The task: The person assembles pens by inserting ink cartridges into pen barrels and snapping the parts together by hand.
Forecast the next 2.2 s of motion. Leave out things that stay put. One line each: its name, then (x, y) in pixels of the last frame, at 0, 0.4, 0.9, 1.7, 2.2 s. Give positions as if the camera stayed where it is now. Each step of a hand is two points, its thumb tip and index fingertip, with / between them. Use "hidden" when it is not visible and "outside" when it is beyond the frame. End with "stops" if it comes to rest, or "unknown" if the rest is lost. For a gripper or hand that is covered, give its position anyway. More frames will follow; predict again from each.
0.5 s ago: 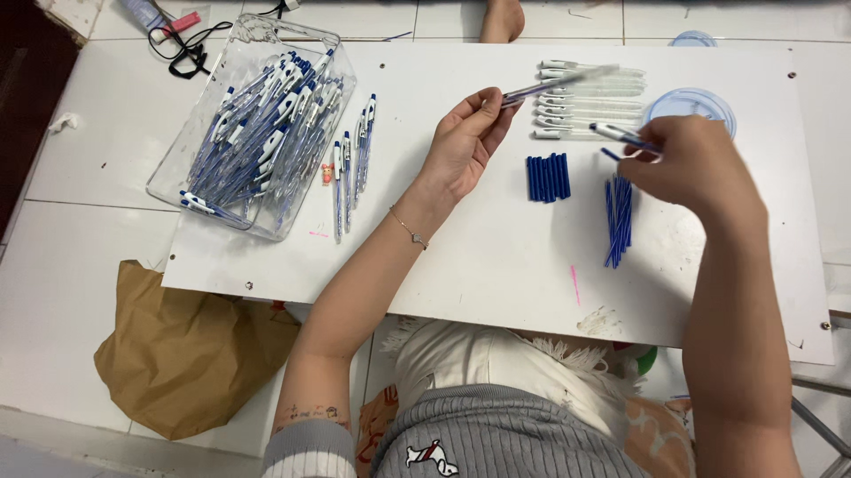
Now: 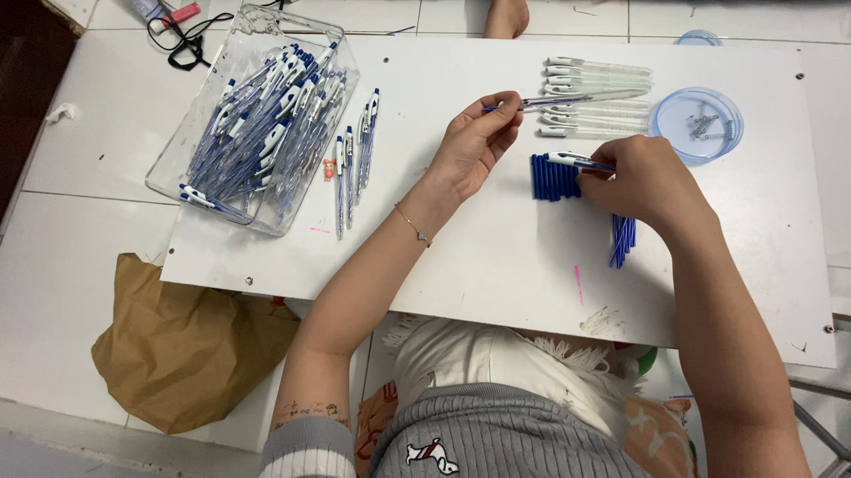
clear pen barrel: (585, 97) (559, 56) (646, 82) (752, 56) (703, 49)
blue ink cartridge: (535, 104) (527, 95) (580, 125) (605, 156) (626, 224)
pen part with white clip: (581, 162) (569, 171) (671, 101) (745, 70) (695, 68)
short blue tube: (602, 163) (587, 169) (569, 177) stops
left hand: (516, 100)/(513, 96) (515, 103)/(511, 105) (562, 138)/(570, 143) (572, 177)/(587, 173) (627, 269)/(633, 231)
right hand: (591, 180)/(618, 192) (570, 180)/(573, 179) (635, 85)/(609, 94) (705, 83)/(703, 113) (681, 92)/(674, 94)

